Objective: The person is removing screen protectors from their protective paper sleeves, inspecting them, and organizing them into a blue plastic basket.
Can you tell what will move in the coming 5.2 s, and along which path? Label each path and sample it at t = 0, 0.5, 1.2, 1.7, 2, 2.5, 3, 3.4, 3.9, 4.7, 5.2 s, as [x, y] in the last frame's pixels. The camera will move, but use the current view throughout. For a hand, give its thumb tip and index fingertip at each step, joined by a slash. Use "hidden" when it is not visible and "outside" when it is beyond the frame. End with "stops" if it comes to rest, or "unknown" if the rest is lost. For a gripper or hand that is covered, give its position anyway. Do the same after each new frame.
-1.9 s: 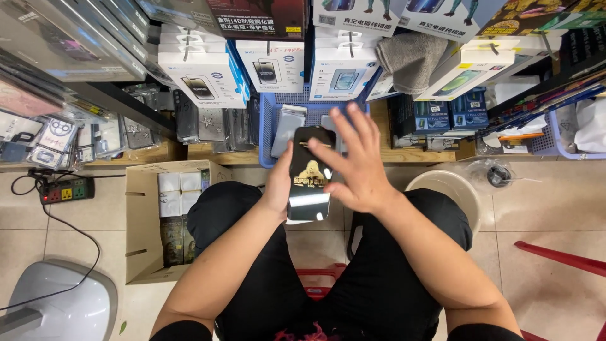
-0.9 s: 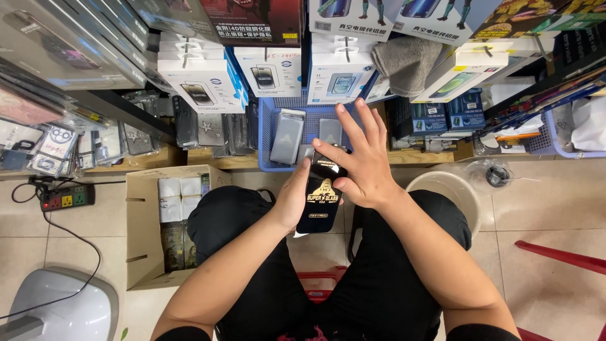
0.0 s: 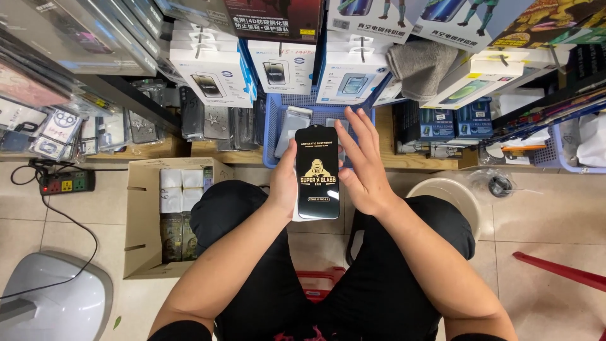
black screen protector with gold logo: [317, 173] [287, 150] [278, 142] [282, 149] [277, 149] [287, 148] [299, 132] [294, 135] [307, 144] [325, 179] [333, 178]
white paper sleeve: [297, 210] [270, 173] [277, 179] [288, 189] [286, 189] [284, 178] [302, 167] [298, 170] [294, 161] [310, 174] [323, 164]
left hand: [295, 138]/[328, 142] [264, 116]/[287, 117] [235, 119]/[272, 103] [239, 124]/[268, 105] [237, 125]/[270, 107] [246, 123]/[273, 107] [256, 105]/[291, 98] [251, 107]/[287, 97] [271, 111]/[292, 103] [324, 145]/[332, 125] [356, 195]/[340, 127]
right hand: [341, 174]/[336, 124] [327, 214]/[306, 163] [324, 234]/[302, 185] [325, 222]/[309, 181] [329, 211]/[316, 166] [316, 226]/[305, 180] [341, 202]/[334, 154] [337, 205]/[331, 155] [325, 231]/[309, 184] [341, 214]/[318, 172] [372, 179]/[351, 137]

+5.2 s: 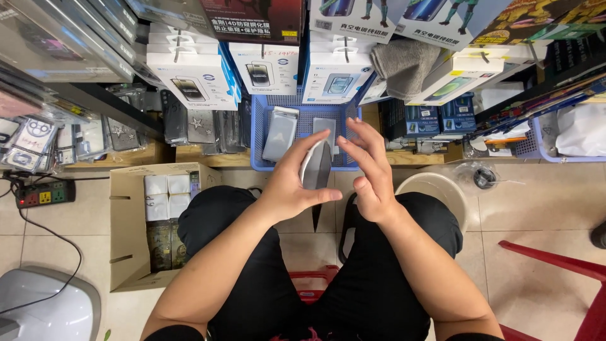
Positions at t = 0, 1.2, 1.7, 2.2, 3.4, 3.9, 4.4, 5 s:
black screen protector with gold logo: [320, 182] [349, 163] [369, 163] [368, 158] [323, 150] hidden hidden hidden
white paper sleeve: [310, 169] [302, 162] [295, 168] [310, 171] [323, 181] [318, 183] [302, 173] [329, 189]
left hand: [344, 198]/[326, 130] [301, 143]/[314, 127] [297, 140]/[296, 138] [307, 149]/[305, 149] [322, 162]/[317, 171] [318, 151]/[313, 159] [257, 112]/[275, 123] [313, 162]/[300, 173]
right hand: [359, 183]/[337, 140] [386, 138]/[327, 141] [415, 137]/[341, 151] [408, 124]/[341, 139] [326, 165]/[324, 142] [321, 170]/[333, 136] [292, 200]/[295, 217] [324, 157]/[319, 165]

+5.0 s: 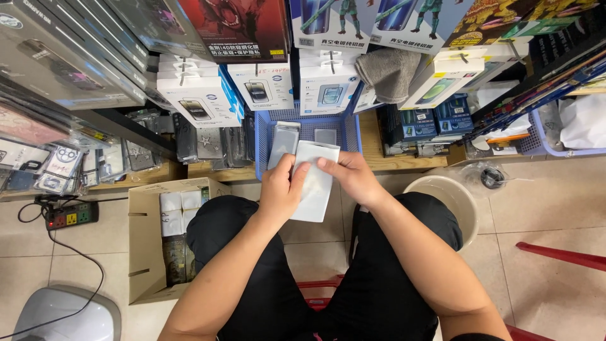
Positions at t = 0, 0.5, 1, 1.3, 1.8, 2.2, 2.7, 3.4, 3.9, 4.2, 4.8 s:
white paper sleeve: [313, 181] [309, 185] [312, 153] [295, 148] [278, 141] stops
white paper sleeve: [325, 137] [325, 137] [325, 137] [325, 137] [325, 137] [325, 137] [321, 141] [314, 134] [277, 191] [294, 213] [301, 213]
left hand: [307, 163]/[296, 175] [297, 155]/[297, 167] [235, 142]/[235, 137] [263, 174]/[263, 170] [297, 199]/[295, 191] [296, 200]/[294, 192] [298, 205]/[296, 194] [296, 202]/[296, 186] [268, 169]/[277, 158] [293, 185]/[316, 198] [283, 191]/[324, 190]
right hand: [316, 158]/[313, 166] [321, 156]/[322, 161] [318, 162]/[322, 161] [302, 154]/[303, 153] [289, 157]/[292, 156] [309, 146]/[332, 138] [322, 141]/[340, 144] [309, 145]/[318, 145] [279, 198]/[279, 197] [296, 236]/[294, 242] [299, 240]/[301, 254]

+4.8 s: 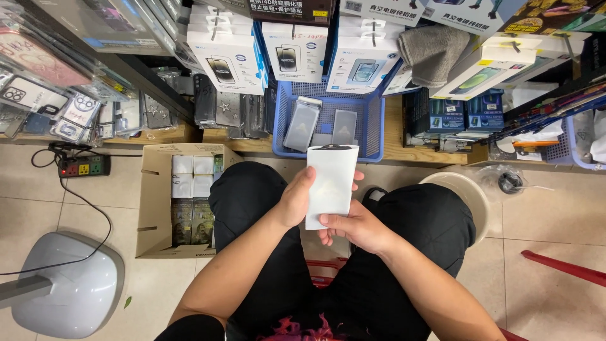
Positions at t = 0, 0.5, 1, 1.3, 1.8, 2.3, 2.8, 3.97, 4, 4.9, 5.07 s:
white paper sleeve: [330, 188] [319, 182] [351, 224] [352, 228] [338, 232] [312, 203] [303, 188] [314, 167] [315, 168] [308, 161] [314, 165]
black screen protector with gold logo: [333, 148] [314, 130] [370, 176] [391, 157] [356, 180] [334, 203] [323, 191] [326, 204] [327, 205] [321, 197] [327, 202]
left hand: [312, 164]/[354, 168] [304, 156]/[338, 157] [346, 192]/[378, 200] [351, 205]/[383, 211] [333, 168]/[375, 183] [319, 162]/[363, 181] [307, 159]/[341, 160] [315, 173]/[348, 179] [317, 173]/[350, 182] [303, 158]/[338, 163] [313, 170]/[345, 179]
right hand: [319, 217]/[318, 231] [332, 210]/[324, 212] [392, 167]/[359, 152] [440, 113]/[400, 112] [399, 129]/[362, 132] [372, 152]/[340, 141] [337, 194]/[323, 154] [346, 193]/[329, 151] [349, 191]/[332, 147] [324, 215]/[307, 173] [335, 206]/[317, 162]

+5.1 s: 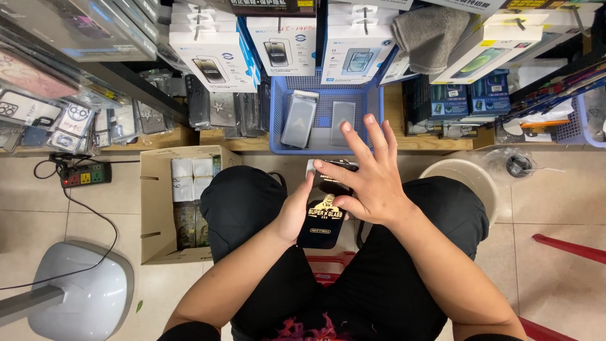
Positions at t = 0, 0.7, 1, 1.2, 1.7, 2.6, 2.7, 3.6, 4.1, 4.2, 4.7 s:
white paper sleeve: [311, 167] [279, 178] [300, 158] [310, 166] [299, 188] [292, 175] [293, 175] [302, 190] [307, 189] [307, 189] [302, 169]
black screen protector with gold logo: [326, 205] [300, 168] [318, 193] [326, 202] [322, 187] [290, 129] [288, 130] [299, 142] [301, 142] [301, 142] [315, 147]
left hand: [310, 172]/[344, 179] [273, 138]/[322, 142] [290, 153]/[336, 155] [300, 162]/[337, 163] [303, 158]/[336, 156] [255, 107]/[289, 89] [252, 107]/[271, 83] [258, 119]/[284, 93] [260, 121]/[287, 96] [262, 119]/[288, 97] [287, 122]/[298, 102]
right hand: [332, 211]/[311, 165] [299, 250]/[277, 212] [315, 219]/[297, 174] [329, 206]/[309, 158] [341, 182]/[338, 131] [346, 207]/[322, 162] [341, 213]/[319, 166] [343, 226]/[331, 178] [342, 227]/[332, 175] [342, 228]/[333, 178] [337, 240]/[321, 195]

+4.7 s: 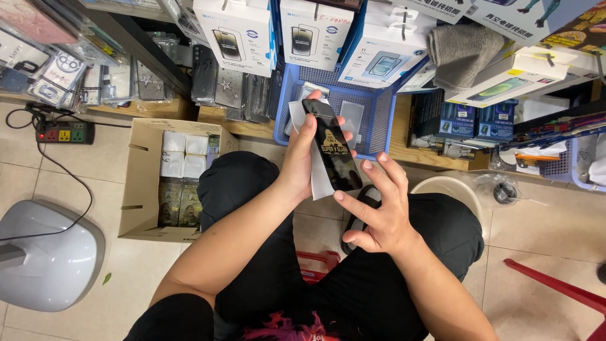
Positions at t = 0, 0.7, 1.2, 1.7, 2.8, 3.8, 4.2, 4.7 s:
white paper sleeve: [315, 165] [351, 167] [355, 158] [335, 152] [343, 162] [343, 164] [358, 154] [366, 164]
black screen protector with gold logo: [332, 145] [366, 173] [366, 166] [409, 170] [408, 170] [404, 173] [442, 152] [407, 153]
left hand: [311, 115]/[320, 95] [374, 196]/[381, 134] [384, 194]/[370, 119] [327, 129]/[346, 123] [352, 139]/[343, 150] [357, 142]/[348, 147] [353, 153]/[352, 156] [359, 164]/[359, 167]
right hand: [344, 244]/[334, 196] [379, 218]/[362, 170] [373, 174]/[379, 128] [459, 155]/[413, 121] [462, 146]/[377, 141] [449, 163]/[404, 127] [492, 160]/[496, 125] [432, 152]/[453, 132]

